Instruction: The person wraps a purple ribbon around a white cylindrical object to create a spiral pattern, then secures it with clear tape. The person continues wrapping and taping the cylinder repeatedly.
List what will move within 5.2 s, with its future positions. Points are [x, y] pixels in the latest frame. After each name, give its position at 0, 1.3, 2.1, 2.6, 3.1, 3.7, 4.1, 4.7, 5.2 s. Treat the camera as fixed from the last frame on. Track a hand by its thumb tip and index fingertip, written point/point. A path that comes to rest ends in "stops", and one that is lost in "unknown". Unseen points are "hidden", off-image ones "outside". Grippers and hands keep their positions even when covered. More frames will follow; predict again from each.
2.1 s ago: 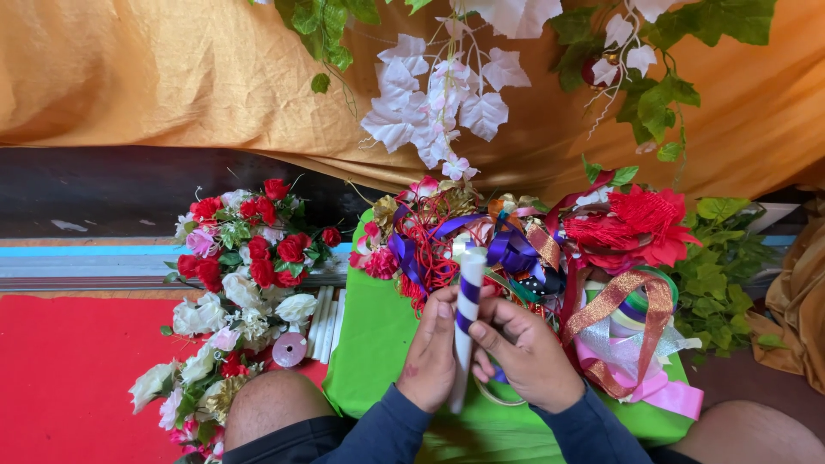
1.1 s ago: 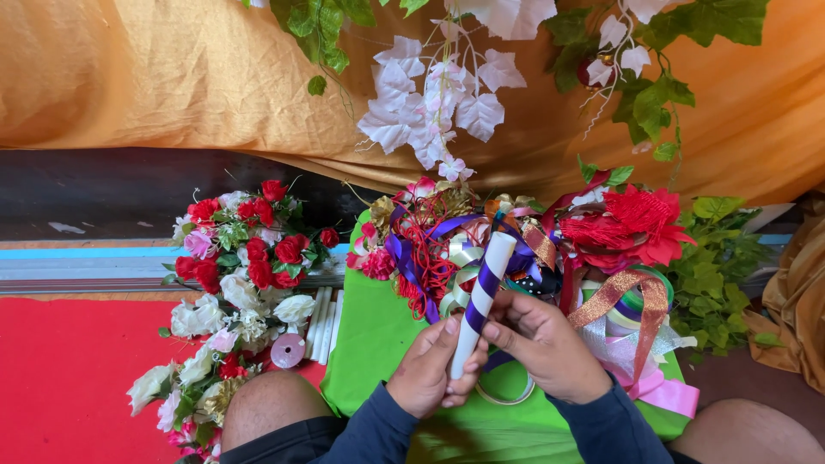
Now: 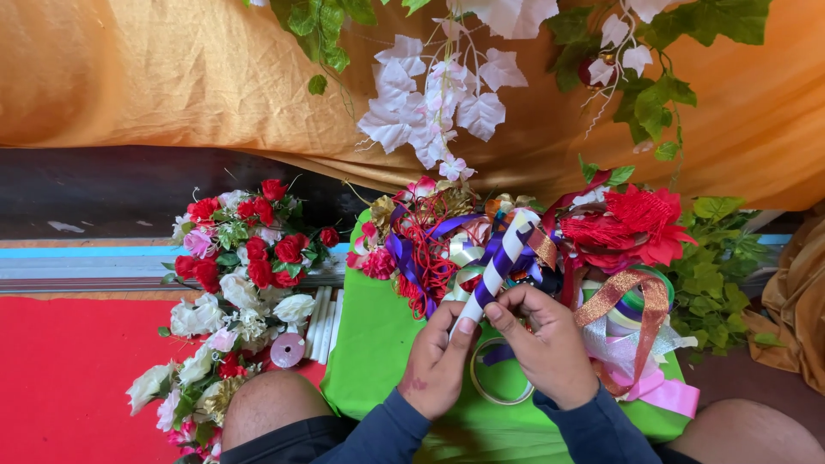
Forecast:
white cylindrical tube: [490, 281] [491, 275] [497, 305] [504, 264] [491, 262] [513, 266] [496, 252] [494, 248] [512, 268]
purple satin ribbon: [487, 290] [490, 283] [497, 305] [504, 266] [488, 270] [507, 277] [492, 263] [490, 260] [512, 268]
left hand: [469, 322]/[479, 322] [470, 323]/[483, 326] [463, 337]/[485, 372] [474, 327]/[486, 325] [454, 322]/[475, 338] [475, 328]/[481, 349] [472, 328]/[478, 345] [460, 325]/[478, 343] [461, 322]/[485, 380]
right hand: [489, 309]/[495, 317] [483, 313]/[491, 326] [483, 350]/[467, 342] [488, 309]/[494, 318] [486, 325]/[492, 316] [492, 317]/[486, 303] [485, 315]/[493, 323] [487, 323]/[490, 323] [484, 337]/[476, 327]

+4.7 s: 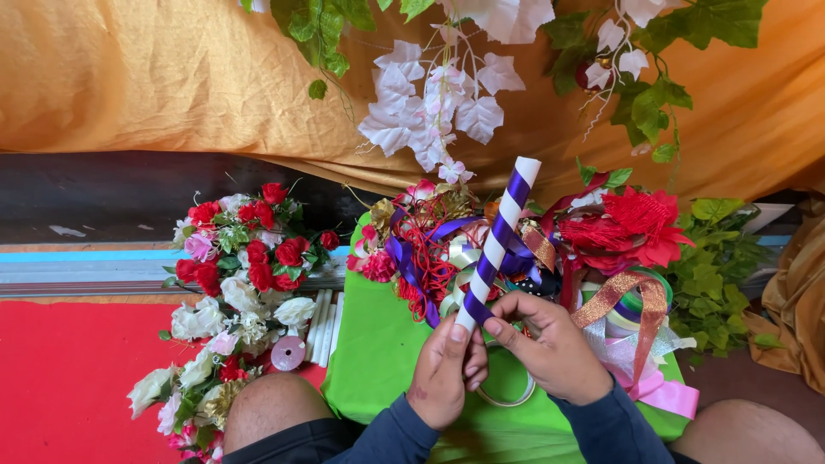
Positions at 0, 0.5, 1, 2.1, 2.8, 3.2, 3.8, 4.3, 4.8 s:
white cylindrical tube: [494, 250] [511, 269] [506, 254] [521, 260] [508, 252] [505, 252] [511, 258] [515, 258] [525, 261]
purple satin ribbon: [490, 262] [511, 269] [509, 249] [520, 264] [505, 257] [502, 257] [507, 264] [511, 264] [525, 261]
left hand: [461, 326]/[479, 344] [461, 324]/[485, 381] [474, 338]/[493, 362] [489, 341]/[490, 360] [469, 331]/[480, 353] [469, 334]/[484, 350] [458, 333]/[473, 366] [461, 330]/[475, 368] [469, 336]/[497, 369]
right hand: [487, 324]/[490, 325] [484, 338]/[477, 328] [485, 326]/[477, 306] [482, 321]/[489, 323] [485, 327]/[473, 321] [475, 334]/[468, 317] [475, 337]/[477, 332] [508, 330]/[483, 298] [494, 332]/[482, 308]

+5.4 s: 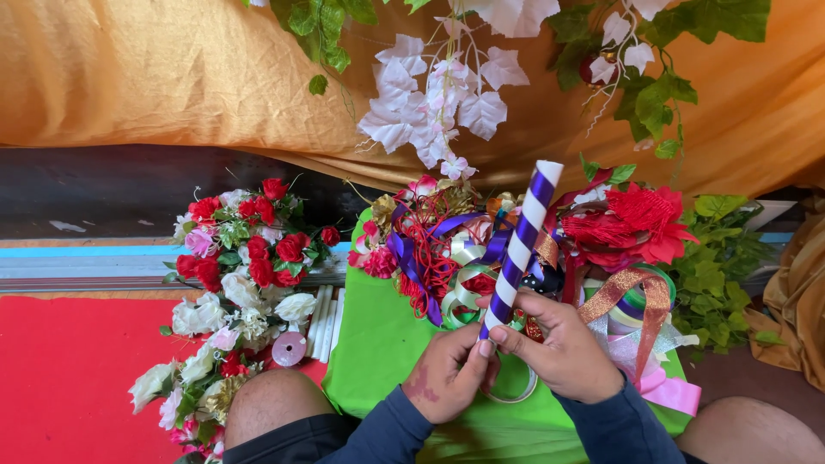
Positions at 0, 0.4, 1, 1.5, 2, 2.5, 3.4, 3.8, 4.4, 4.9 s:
white cylindrical tube: [517, 255] [507, 255] [504, 257] [509, 252] [502, 250] [498, 247] [467, 335] [440, 336] [444, 326] [451, 332]
purple satin ribbon: [517, 255] [505, 261] [504, 260] [509, 252] [501, 255] [498, 247] [467, 332] [449, 313] [443, 330] [446, 336]
roll of clear tape: [508, 372] [508, 372] [508, 372] [508, 372] [508, 372] [508, 372] [508, 372] [501, 365] [479, 305] [494, 334]
left hand: [491, 343]/[492, 369] [479, 338]/[489, 362] [482, 344]/[491, 365] [485, 342]/[507, 343] [499, 347]/[496, 349] [459, 318]/[462, 290] [476, 341]/[495, 344] [453, 314]/[466, 324] [483, 338]/[480, 325] [472, 335]/[486, 322]
right hand: [491, 330]/[481, 307] [489, 334]/[471, 298] [486, 339]/[471, 301] [493, 337]/[492, 284] [504, 333]/[490, 289] [536, 317]/[547, 275] [558, 321]/[561, 304] [506, 404]/[503, 399] [490, 351]/[497, 339] [505, 343]/[497, 309]

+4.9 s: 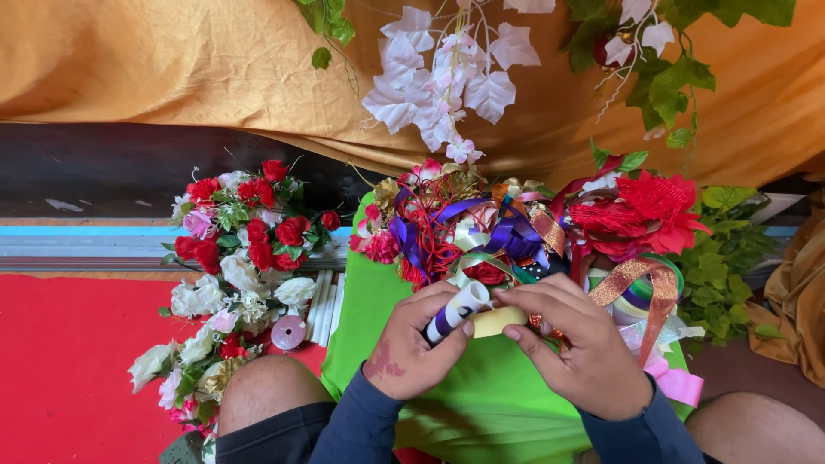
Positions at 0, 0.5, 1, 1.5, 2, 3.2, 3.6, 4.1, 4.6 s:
white cylindrical tube: [451, 318] [451, 317] [451, 316] [460, 322] [470, 330] [453, 321] [457, 324] [459, 325] [470, 329]
purple satin ribbon: [446, 322] [448, 324] [447, 324] [452, 328] [459, 335] [449, 330] [449, 332] [450, 332] [458, 335]
roll of clear tape: [495, 321] [482, 284] [470, 283] [470, 285] stops
left hand: [472, 322]/[487, 309] [495, 323]/[488, 315] [493, 314]/[483, 319] [498, 318]/[485, 324] [495, 326]/[494, 316] [497, 318]/[488, 318] [499, 320]/[485, 326] [497, 321]/[489, 321] [498, 329]/[496, 322]
right hand: [507, 330]/[498, 295] [510, 319]/[511, 293] [502, 311]/[499, 295] [504, 307]/[505, 300] [511, 305]/[515, 309] [505, 311]/[505, 303] [510, 311]/[505, 310] [504, 314]/[512, 306] [510, 308]/[511, 310]

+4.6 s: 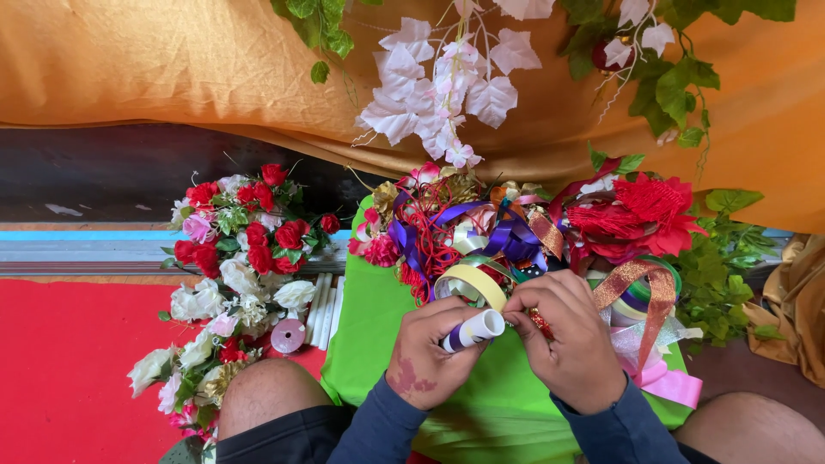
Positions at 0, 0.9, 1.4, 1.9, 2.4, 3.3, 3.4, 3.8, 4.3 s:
white cylindrical tube: [469, 331] [447, 316] [464, 327] [462, 323] [456, 318] [466, 322] [468, 322] [462, 317] [444, 310]
purple satin ribbon: [458, 338] [445, 323] [453, 334] [453, 330] [448, 327] [456, 327] [457, 327] [455, 323] [437, 318]
roll of clear tape: [469, 293] [491, 279] [475, 277] [479, 280] [481, 283] [476, 282] [475, 282] [483, 285] [485, 297]
left hand: [497, 331]/[495, 325] [489, 316]/[488, 302] [487, 324]/[489, 302] [488, 321]/[484, 316] [492, 314]/[487, 317] [489, 319]/[486, 315] [487, 321]/[488, 312] [488, 318]/[482, 327] [478, 310]/[473, 317]
right hand: [510, 310]/[511, 312] [506, 317]/[536, 294] [504, 305]/[510, 294] [509, 306]/[513, 308] [510, 315]/[512, 311] [500, 311]/[506, 296] [503, 310]/[507, 301] [505, 316]/[509, 315] [524, 319]/[525, 310]

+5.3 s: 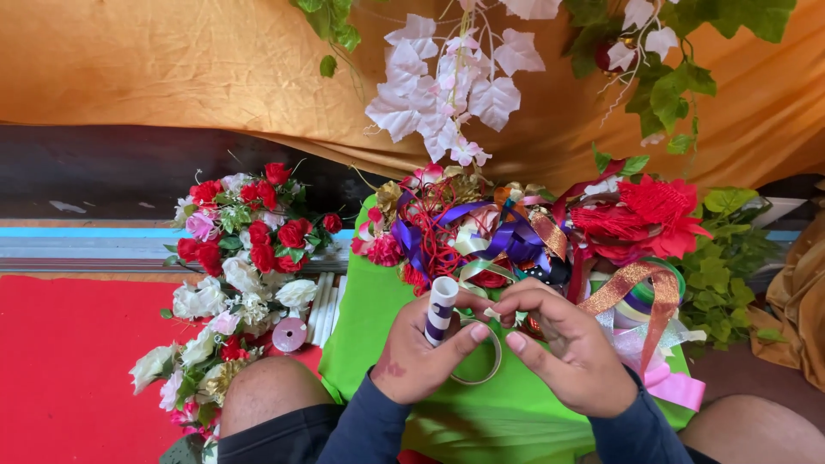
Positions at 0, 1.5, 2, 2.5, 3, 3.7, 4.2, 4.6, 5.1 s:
white cylindrical tube: [438, 316] [453, 327] [435, 328] [434, 328] [427, 329] stops
purple satin ribbon: [438, 316] [468, 319] [435, 328] [434, 328] [427, 329] stops
right hand: [510, 335]/[497, 315] [522, 321]/[545, 295] [513, 315]/[539, 296] [518, 323]/[538, 288] [525, 312]/[532, 312] [514, 321]/[514, 319] stops

